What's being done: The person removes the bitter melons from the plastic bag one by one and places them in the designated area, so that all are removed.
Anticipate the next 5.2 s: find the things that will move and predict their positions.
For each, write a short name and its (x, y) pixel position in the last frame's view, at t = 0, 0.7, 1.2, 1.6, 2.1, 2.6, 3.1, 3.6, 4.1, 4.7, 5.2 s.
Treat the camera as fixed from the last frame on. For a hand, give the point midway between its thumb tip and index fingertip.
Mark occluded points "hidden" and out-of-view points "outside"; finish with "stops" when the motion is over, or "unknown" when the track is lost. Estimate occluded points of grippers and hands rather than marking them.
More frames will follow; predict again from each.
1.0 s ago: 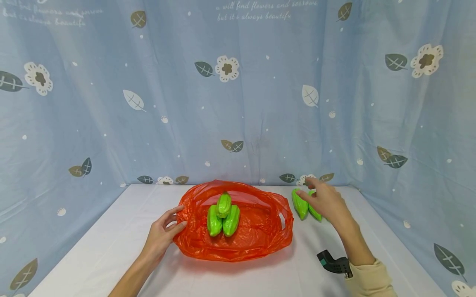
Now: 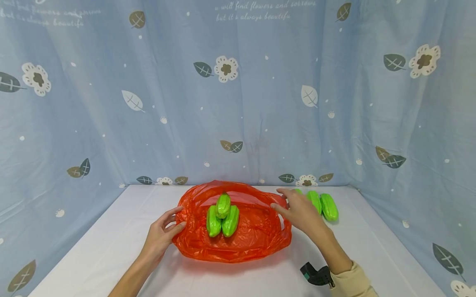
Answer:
right hand: (274, 200) (256, 207) (245, 210) (238, 207) (229, 203) (225, 201) (221, 203) (219, 205) (221, 204) (222, 203) (224, 201)

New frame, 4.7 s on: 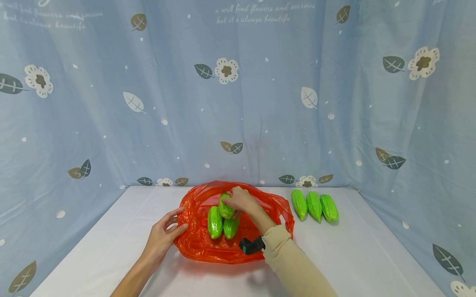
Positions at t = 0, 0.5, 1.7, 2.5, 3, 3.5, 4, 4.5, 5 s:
green bitter melon: (226, 206) (230, 208) (248, 214) (271, 215) (288, 215) (304, 218) (306, 226) (309, 232) (309, 233)
right hand: (223, 204) (225, 202) (245, 208) (269, 210) (288, 210) (303, 212) (306, 219) (308, 225) (308, 227)

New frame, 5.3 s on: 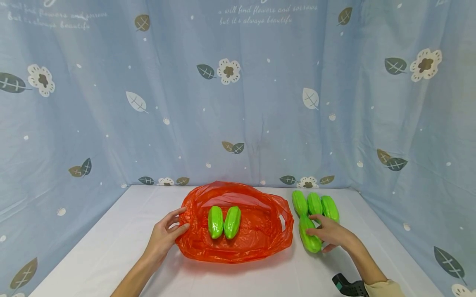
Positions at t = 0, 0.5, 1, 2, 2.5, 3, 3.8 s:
right hand: (308, 227) (307, 226) (310, 222) (295, 205) (282, 197) (267, 197) (246, 208)

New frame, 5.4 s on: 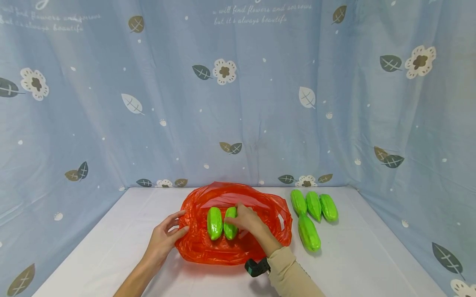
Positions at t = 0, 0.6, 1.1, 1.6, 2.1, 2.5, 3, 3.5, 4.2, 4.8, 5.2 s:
green bitter melon: (231, 224) (232, 223) (235, 221) (238, 222) (245, 222) (250, 223) (259, 224) (273, 223) (288, 220) (305, 219) (311, 220)
right hand: (228, 217) (228, 218) (231, 216) (235, 215) (241, 214) (247, 214) (256, 215) (270, 212) (286, 209) (304, 209) (310, 210)

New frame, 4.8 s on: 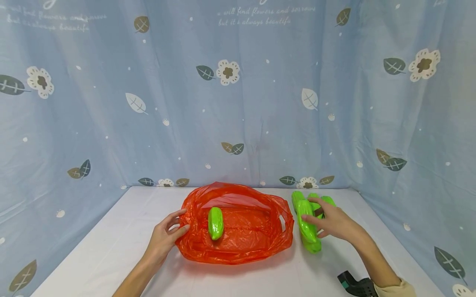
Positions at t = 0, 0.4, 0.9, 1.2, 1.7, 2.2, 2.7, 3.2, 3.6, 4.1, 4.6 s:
green bitter melon: (306, 220) (312, 222) (320, 225) (325, 227) (328, 230) (328, 234) stops
right hand: (305, 211) (311, 212) (319, 215) (323, 217) (326, 220) (325, 223) (323, 225) (323, 226) (324, 226) (326, 223) (327, 219)

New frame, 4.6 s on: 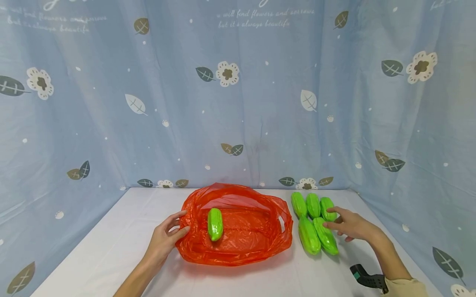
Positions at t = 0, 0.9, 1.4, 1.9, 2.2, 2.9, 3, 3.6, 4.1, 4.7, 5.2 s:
right hand: (326, 219) (320, 214) (305, 207) (289, 201) (278, 197) (254, 203) (252, 205) (241, 214) (233, 218) (221, 219) (216, 217)

